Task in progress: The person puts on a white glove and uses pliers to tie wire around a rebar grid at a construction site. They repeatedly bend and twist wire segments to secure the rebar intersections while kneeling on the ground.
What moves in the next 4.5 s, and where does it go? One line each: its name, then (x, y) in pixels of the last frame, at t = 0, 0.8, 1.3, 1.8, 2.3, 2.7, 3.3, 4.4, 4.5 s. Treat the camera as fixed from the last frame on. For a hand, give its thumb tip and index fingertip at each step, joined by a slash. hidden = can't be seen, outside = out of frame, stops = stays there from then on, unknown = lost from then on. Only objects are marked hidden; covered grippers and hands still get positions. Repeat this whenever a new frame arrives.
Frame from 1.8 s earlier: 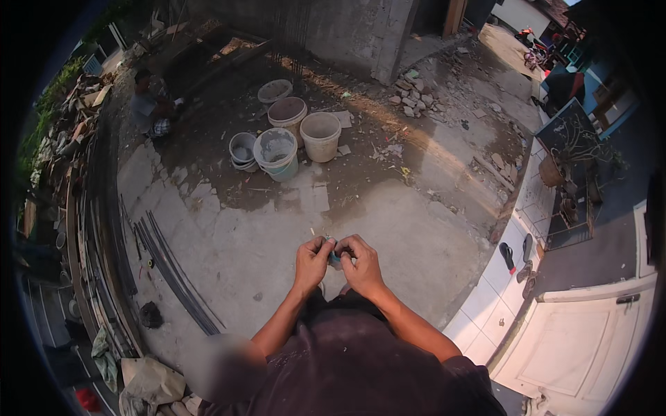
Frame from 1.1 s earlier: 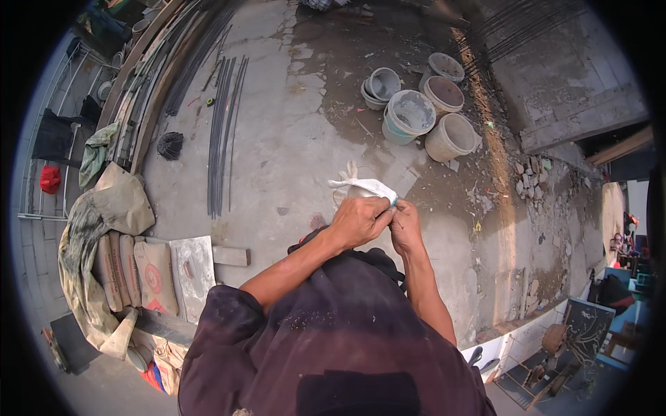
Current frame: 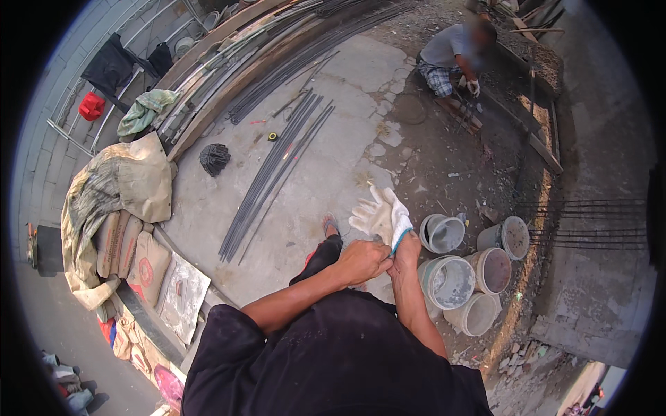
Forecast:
left hand: (391, 261)/(381, 257) (408, 57)/(403, 57) (377, 19)/(372, 21) outside/(372, 3) outside outside outside outside outside
right hand: (401, 222)/(392, 217) (400, 77)/(400, 75) (379, 38)/(378, 39) (370, 13)/(370, 14) outside outside outside outside outside

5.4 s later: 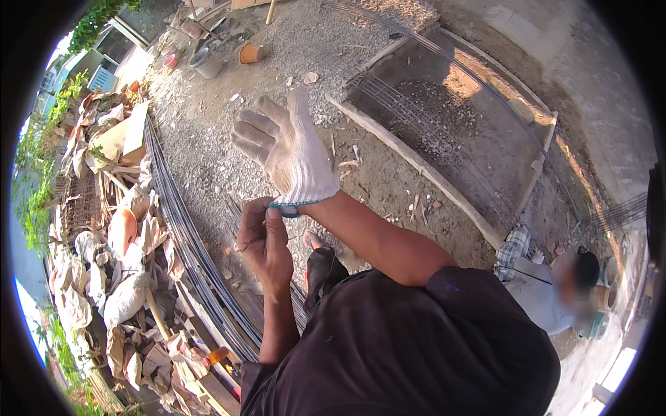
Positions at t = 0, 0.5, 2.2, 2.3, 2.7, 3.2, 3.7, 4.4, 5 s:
left hand: (271, 205)/(281, 205) (295, 108)/(279, 97) (354, 21)/(357, 22) (351, 20)/(354, 22) (337, 10)/(338, 15) (330, 20)/(336, 26) (340, 42)/(344, 49) (337, 40)/(332, 50) (369, 78)/(366, 81)
right hand: (307, 93)/(259, 105) outside (372, 12)/(374, 20) (371, 11)/(374, 20) (364, 7)/(366, 15) (321, 28)/(321, 34) (343, 48)/(345, 51) (362, 68)/(373, 72) (383, 82)/(386, 83)

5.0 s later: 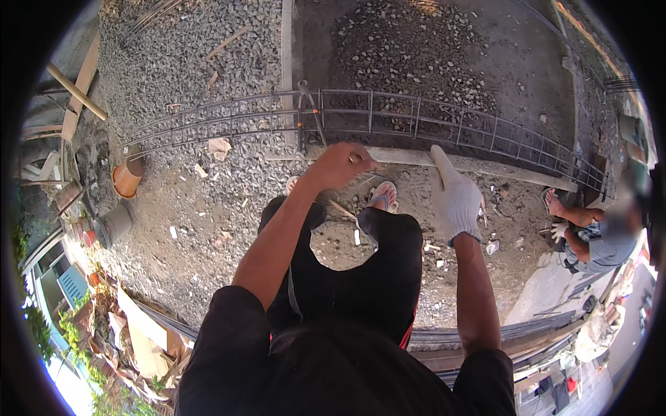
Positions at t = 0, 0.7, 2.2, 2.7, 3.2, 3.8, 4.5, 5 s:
left hand: (375, 157)/(368, 161) (371, 101)/(364, 104) (371, 112)/(372, 107) stops
right hand: (431, 171)/(431, 155) (374, 121)/(377, 117) (385, 126)/(384, 114) (382, 112)/(384, 106) (381, 125)/(389, 121) (418, 134)/(423, 121) (373, 111)/(374, 104) (373, 108)/(379, 104)

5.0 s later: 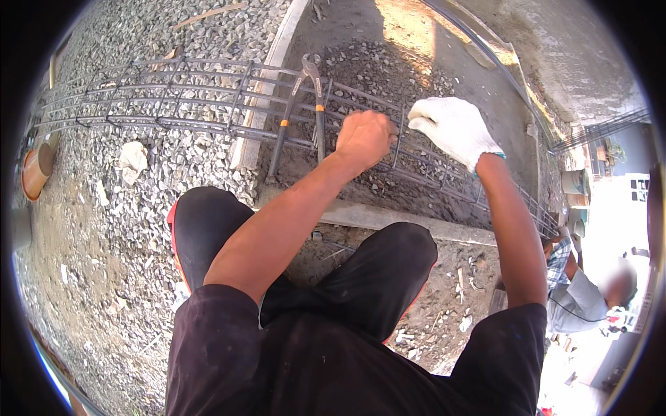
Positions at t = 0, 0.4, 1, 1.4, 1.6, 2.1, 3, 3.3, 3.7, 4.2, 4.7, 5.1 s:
pliers with black and orange handles: (303, 108) (303, 108) (303, 108) (301, 94) (309, 102) (469, 161) (431, 128) (433, 141) (440, 188) (430, 133) (442, 146) (438, 142)
left hand: (390, 139)/(390, 136) (387, 138)/(387, 137) outside outside outside outside/(312, 1) (363, 136)/(379, 95) (369, 124)/(384, 101) (372, 120)/(386, 104) (372, 117)/(384, 102) (366, 124)/(387, 101) (367, 125)/(385, 99)
right hand: (415, 123)/(416, 124) (415, 149)/(414, 147) (313, 102)/(361, 59) (309, 134)/(325, 92) (320, 132)/(335, 107) (471, 176)/(473, 171) (463, 139)/(463, 132) (454, 156)/(466, 137) (432, 193)/(447, 188) (464, 137)/(462, 126) (463, 159)/(458, 144) (455, 153)/(461, 144)

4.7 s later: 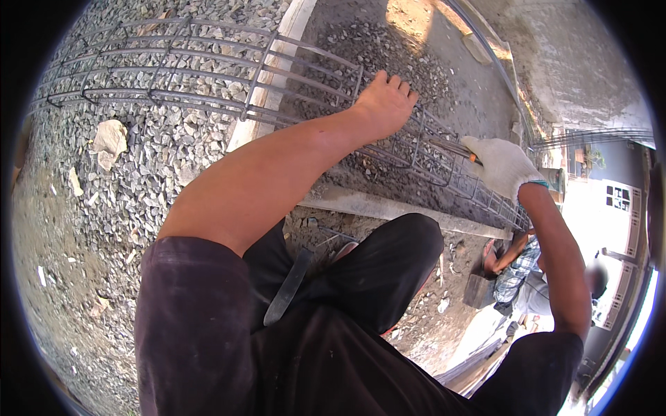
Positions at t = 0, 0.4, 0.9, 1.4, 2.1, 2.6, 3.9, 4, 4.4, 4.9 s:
pliers with black and orange handles: (458, 150) (453, 144) (481, 157) (495, 159) (493, 171) (483, 190) (486, 195) stops
left hand: (381, 115)/(404, 95) (381, 116)/(402, 92) (449, 190)/(467, 138) (472, 153)/(479, 138) (476, 168)/(486, 144) (468, 189)/(476, 177) (476, 155)/(459, 142) (478, 152)/(461, 139) (492, 131)/(468, 119) (482, 201)/(475, 178)
right hand: (476, 166)/(471, 150) (468, 158)/(473, 149) (476, 175)/(486, 178) (502, 167)/(505, 151) (489, 174)/(500, 165) (475, 203)/(474, 208) (474, 207)/(487, 205) (435, 212)/(446, 207) (364, 205)/(370, 200) (456, 224)/(455, 220)

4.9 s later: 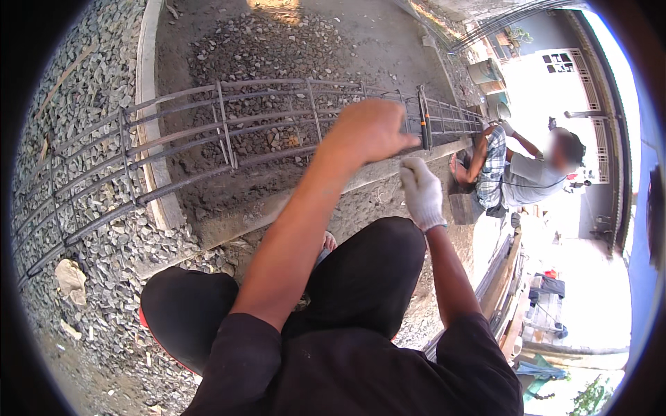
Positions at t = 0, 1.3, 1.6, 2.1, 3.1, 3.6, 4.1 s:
thin tie wire: hidden (431, 150) (390, 107) (341, 106) (356, 103) (362, 100) (362, 100)
left hand: (413, 140)/(395, 119) (428, 149)/(406, 149) (374, 74)/(338, 71) (333, 95)/(318, 111) (348, 100)/(340, 100) (352, 102)/(345, 98) (355, 99)/(347, 95)
right hand: (401, 170)/(399, 166) (442, 167)/(440, 159) (408, 113)/(396, 108) (369, 119)/(360, 120) (373, 117)/(373, 115) (380, 110)/(379, 109) (382, 119)/(379, 117)

